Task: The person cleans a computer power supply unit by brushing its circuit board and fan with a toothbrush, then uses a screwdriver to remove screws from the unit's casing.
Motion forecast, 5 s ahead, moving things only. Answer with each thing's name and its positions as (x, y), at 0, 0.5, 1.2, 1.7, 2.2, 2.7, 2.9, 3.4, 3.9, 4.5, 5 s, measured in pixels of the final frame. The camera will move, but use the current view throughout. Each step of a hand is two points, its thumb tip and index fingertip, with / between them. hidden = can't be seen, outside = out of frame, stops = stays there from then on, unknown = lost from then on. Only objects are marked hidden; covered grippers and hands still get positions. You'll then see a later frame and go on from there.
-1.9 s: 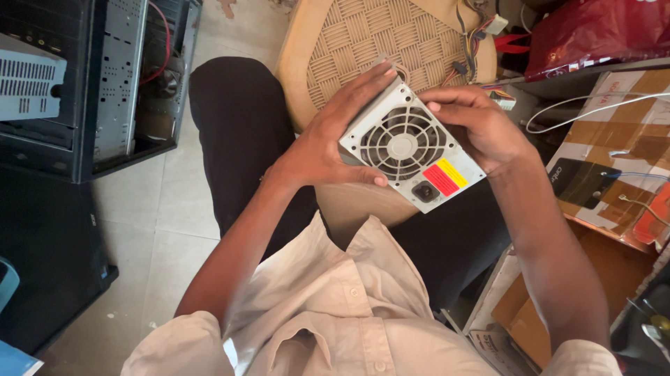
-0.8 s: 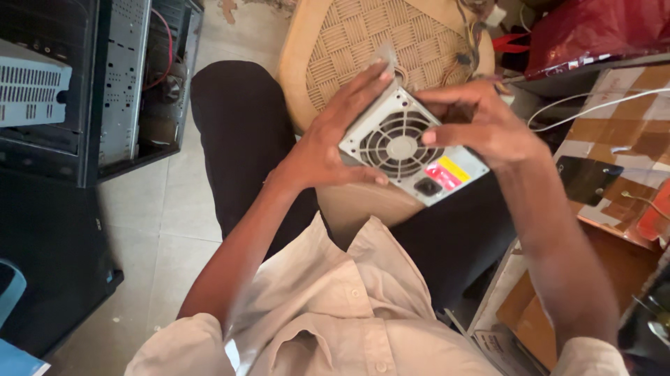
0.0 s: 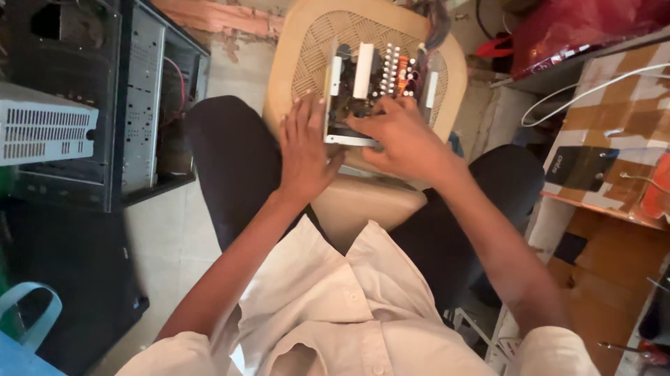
red and blue handled screwdriver: (649, 352) (649, 352) (638, 343) (655, 348) (489, 305) (382, 204) (386, 207) (382, 203) stops
left hand: (342, 155)/(319, 100) (322, 150)/(280, 104) (301, 140)/(272, 101) (292, 138)/(261, 110) (449, 305)/(445, 277) (382, 204)/(366, 208) (384, 206)/(366, 209) (379, 202)/(360, 206) stops
right hand: (367, 151)/(350, 122) (403, 210)/(406, 170) (626, 352)/(630, 327) (623, 343)/(627, 336) (492, 294)/(485, 286) outside outside outside outside outside outside

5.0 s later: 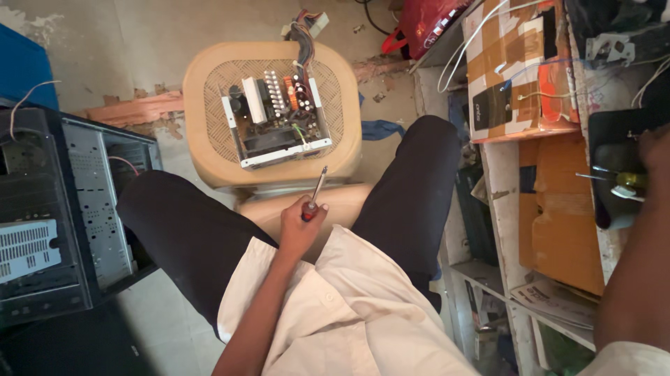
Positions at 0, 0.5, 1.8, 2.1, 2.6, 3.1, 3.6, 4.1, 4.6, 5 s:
red and blue handled screwdriver: (311, 207) (311, 207) (310, 209) (320, 223) (309, 232) (296, 225) (362, 256) (371, 255) stops
small metal screw: hidden hidden hidden hidden hidden hidden (263, 217) (272, 227) (273, 224) (271, 221)
left hand: (325, 206)/(312, 215) (325, 206)/(313, 214) (328, 210)/(316, 220) (343, 219)/(333, 215) (336, 217)/(325, 213) (320, 217)/(316, 213) (264, 223)/(259, 211) (273, 233)/(267, 225) (276, 232)/(271, 220) (273, 226)/(271, 217)
right hand: (629, 69)/(638, 77) (634, 84)/(635, 91) unknown

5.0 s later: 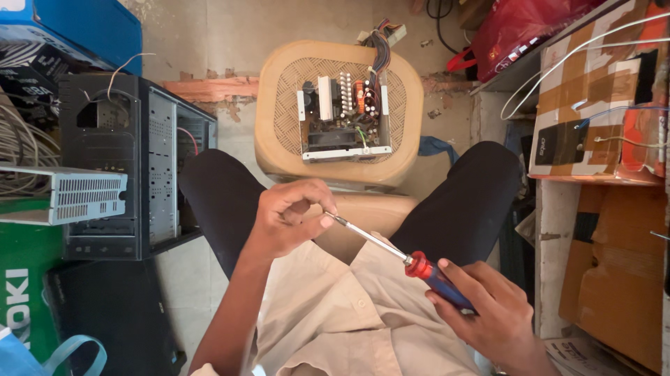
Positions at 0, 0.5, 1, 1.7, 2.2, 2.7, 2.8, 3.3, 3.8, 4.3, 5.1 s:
open computer power supply unit: (343, 118) (343, 118) (343, 118) (342, 118) (351, 115) (350, 113) (349, 108) (347, 106) (345, 101) (353, 116) (351, 117)
red and blue handled screwdriver: (419, 265) (410, 258) (410, 253) (432, 243) (429, 239) (429, 227) (427, 218) (429, 210) (432, 210) (418, 189) (413, 184)
small metal screw: (330, 214) (333, 210) (340, 201) (378, 185) (381, 180) (383, 163) (382, 151) (384, 140) (386, 140) (370, 123) (366, 120)
left hand: (330, 220)/(330, 211) (334, 218)/(334, 206) (334, 200)/(336, 189) (338, 164)/(336, 136) (350, 134)/(352, 115) (348, 114)/(356, 97) (348, 107)/(354, 92) (344, 97)/(351, 85) (342, 90)/(348, 80) (354, 125)/(353, 110) (357, 128)/(356, 111)
right hand: (431, 290)/(444, 258) (427, 281)/(425, 257) (428, 275)/(423, 254) (447, 265)/(444, 246) (444, 259)/(441, 241) (441, 248)/(440, 231) (439, 242)/(439, 226) (441, 234)/(441, 217) (443, 235)/(444, 218) (422, 217)/(440, 194) (416, 210)/(433, 187)

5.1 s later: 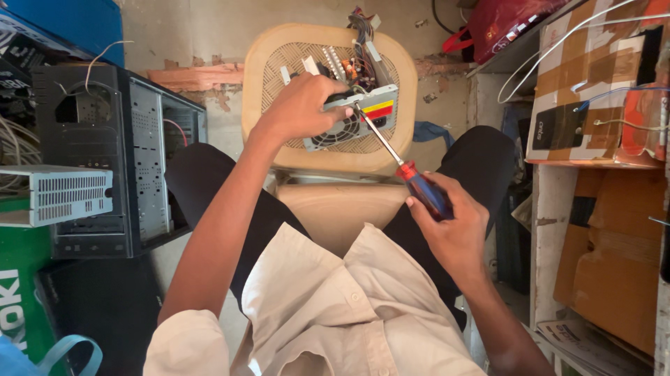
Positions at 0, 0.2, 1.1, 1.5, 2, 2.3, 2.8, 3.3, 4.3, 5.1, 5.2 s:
red and blue handled screwdriver: (407, 171) (408, 171) (403, 201) (398, 199) (409, 206) (423, 210) (429, 212) (433, 217) (406, 241) (395, 244) (395, 244)
small metal screw: (357, 106) (356, 107) hidden hidden hidden hidden hidden hidden (335, 186) stops
left hand: (348, 114)/(347, 96) (348, 116)/(346, 102) (355, 151)/(350, 124) (355, 151)/(351, 123) (348, 157)/(352, 134) (360, 163)/(369, 144) (362, 158)/(379, 136) (373, 173)/(382, 155) (335, 187)/(337, 181) (343, 199)/(346, 188) (343, 201)/(346, 188)
right hand: (411, 198)/(428, 174) (410, 198)/(428, 173) (408, 222)/(414, 205) (405, 221)/(408, 205) (417, 227)/(420, 210) (429, 232)/(436, 213) (435, 236)/(442, 217) (438, 240)/(445, 220) (418, 266)/(430, 238) (412, 257)/(397, 245) (412, 256)/(397, 245)

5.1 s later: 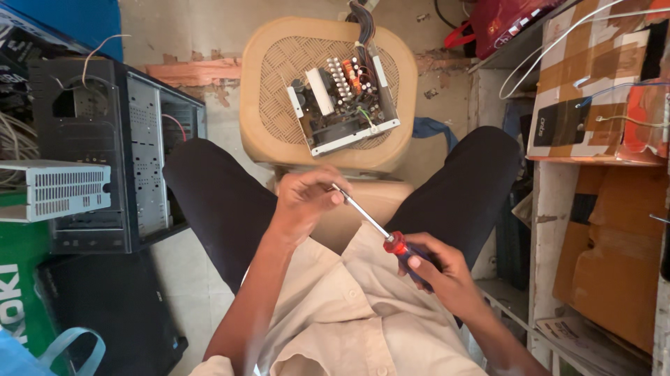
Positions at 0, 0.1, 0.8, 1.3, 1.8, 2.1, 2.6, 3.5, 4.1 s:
red and blue handled screwdriver: (395, 243) (395, 243) (425, 238) (428, 225) (413, 218) (410, 207) (397, 195) (396, 192) (400, 200)
small metal screw: (335, 186) (335, 186) (377, 173) (391, 157) (375, 149) (374, 136) (361, 122) (362, 124) (366, 139)
left hand: (343, 198)/(346, 186) (343, 200)/(346, 187) (353, 151)/(341, 112) (352, 146)/(346, 127) (345, 105)/(341, 92) (350, 119)/(343, 109) (353, 125)/(343, 115) (353, 132)/(345, 119) (358, 146)/(350, 126)
right hand: (412, 257)/(396, 244) (412, 256)/(397, 245) (439, 254)/(426, 237) (441, 239)/(428, 226) (424, 235)/(415, 220) (416, 230)/(412, 210) (400, 218)/(400, 197) (400, 215)/(399, 195) (404, 219)/(409, 212)

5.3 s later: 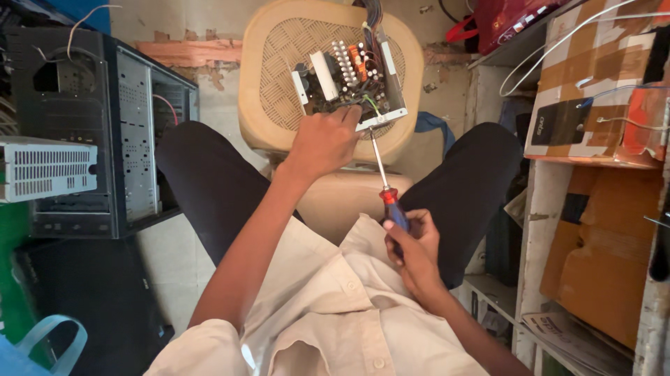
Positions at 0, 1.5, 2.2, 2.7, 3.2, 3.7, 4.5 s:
red and blue handled screwdriver: (389, 196) (399, 193) (423, 161) stops
small metal screw: (371, 128) (369, 131) (380, 113) stops
left hand: (360, 135)/(353, 116) (361, 136)/(347, 122) (367, 117)/(356, 103) stops
right hand: (390, 222)/(404, 218) (399, 218)/(411, 203) (422, 179)/(442, 166) (429, 184)/(438, 172) (428, 179)/(430, 162) (422, 187)/(441, 171) (421, 188)/(439, 171)

